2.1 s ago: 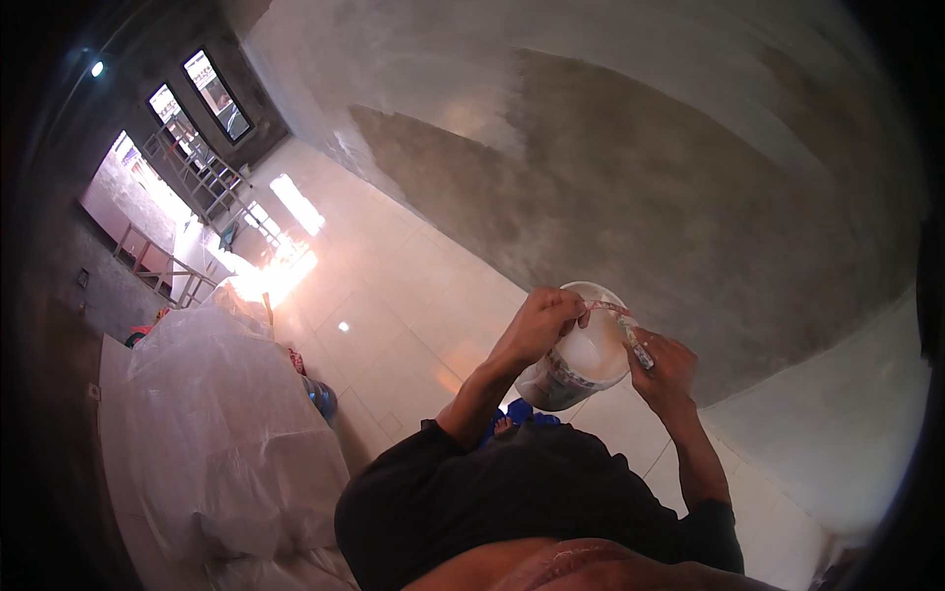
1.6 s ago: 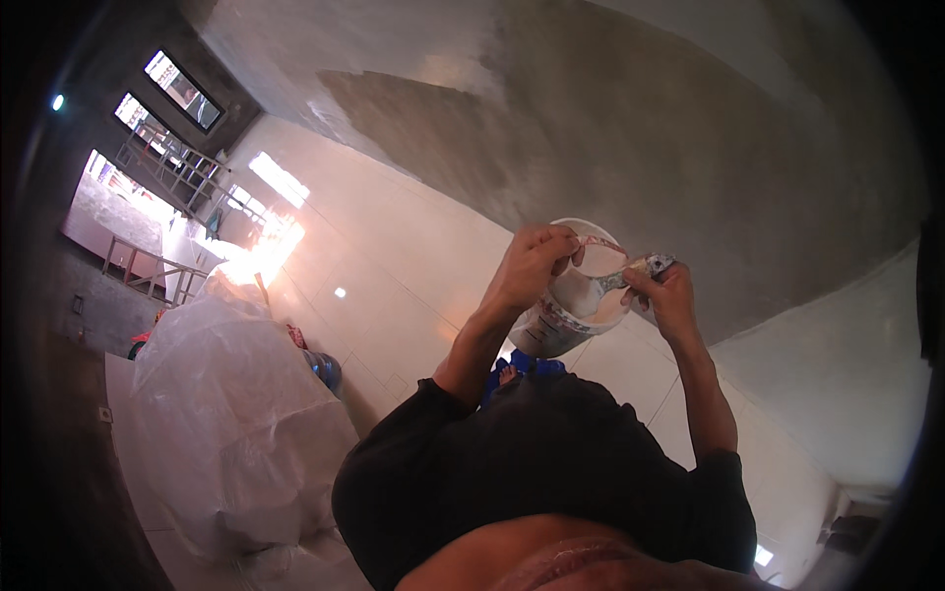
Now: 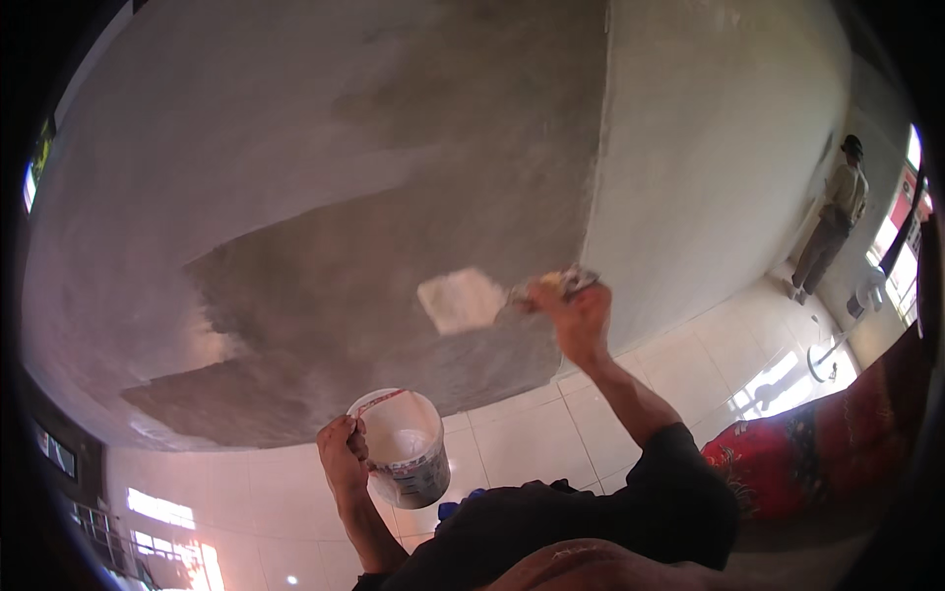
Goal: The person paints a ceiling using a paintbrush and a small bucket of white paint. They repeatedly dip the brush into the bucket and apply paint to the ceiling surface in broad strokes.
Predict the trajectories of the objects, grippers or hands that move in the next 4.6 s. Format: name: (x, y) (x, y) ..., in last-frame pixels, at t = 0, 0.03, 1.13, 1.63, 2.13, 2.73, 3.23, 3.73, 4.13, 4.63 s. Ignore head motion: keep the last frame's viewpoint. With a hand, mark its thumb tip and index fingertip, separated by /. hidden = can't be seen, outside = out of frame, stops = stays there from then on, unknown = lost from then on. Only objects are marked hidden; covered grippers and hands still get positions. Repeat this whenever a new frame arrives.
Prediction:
paintbrush: (509, 295) (519, 264) (651, 15) (661, 3) outside outside outside outside outside outside
left hand: (347, 419)/(357, 431) (345, 418)/(355, 430) (341, 411)/(352, 423) (341, 417)/(354, 430) (335, 420)/(348, 434) (336, 422)/(349, 435) (336, 429)/(350, 442) (325, 434)/(339, 446) (327, 431)/(339, 445) (322, 439)/(334, 454)
right hand: (530, 295)/(531, 294) (547, 262)/(548, 263) (653, 14)/(659, 14) outside outside outside outside outside outside outside

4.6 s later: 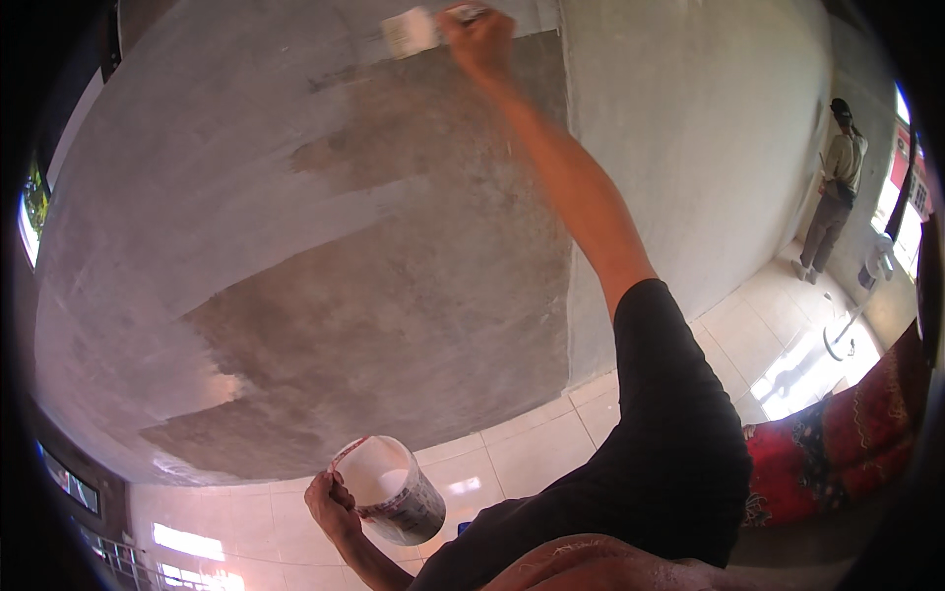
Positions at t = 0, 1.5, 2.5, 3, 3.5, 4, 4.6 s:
small white paint bucket: (388, 491) (384, 493) (358, 495) (364, 498) (374, 498) (375, 494) (383, 494)
paintbrush: (434, 25) outside (378, 434) (386, 485) (390, 480) (390, 470) (398, 472)
left hand: (323, 473)/(334, 485) (322, 479)/(334, 490) (310, 481)/(322, 490) (322, 476)/(334, 487) (336, 474)/(351, 488) (325, 479)/(339, 486) (339, 486)/(353, 498)
right hand: (432, 18)/(447, 16) outside (397, 430)/(379, 424) (400, 486)/(388, 480) (410, 484)/(396, 477) (398, 478)/(393, 466) (418, 485)/(390, 472)

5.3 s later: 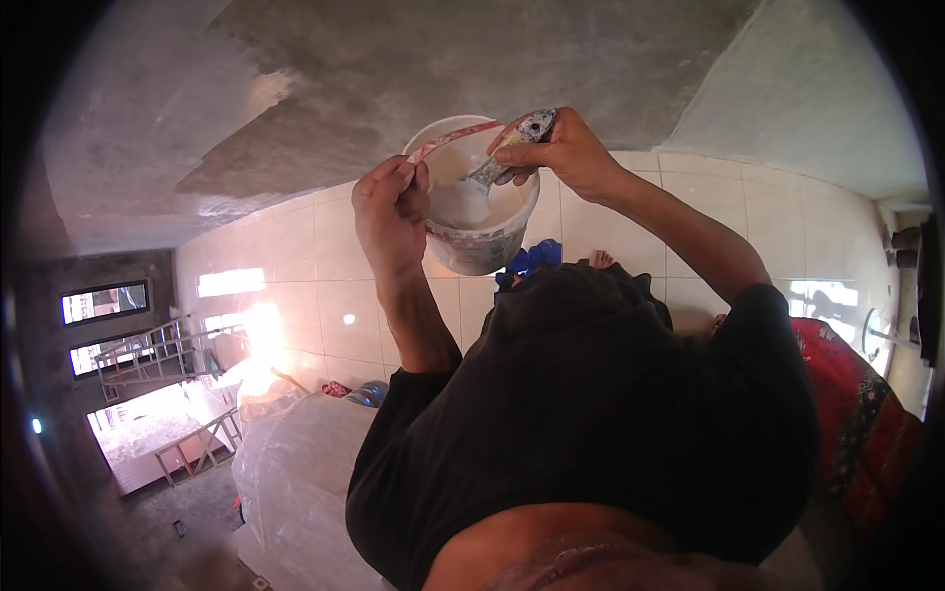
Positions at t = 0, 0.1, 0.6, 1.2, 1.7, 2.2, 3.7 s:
small white paint bucket: (474, 195) (473, 195) (479, 187) (488, 185) stops
paintbrush: (502, 157) (503, 164) (522, 169) (516, 130) (529, 155) (529, 166) hidden
left hand: (399, 168)/(420, 177) (399, 171)/(420, 180) (410, 169)/(426, 186) (419, 149)/(426, 169) (419, 143)/(435, 161) (411, 144)/(425, 163) (396, 156)/(412, 171)
right hand: (500, 156)/(496, 151) (505, 165)/(502, 155) (523, 185)/(510, 159) (517, 146)/(508, 124) (530, 158)/(527, 148) (533, 175)/(527, 152) unknown

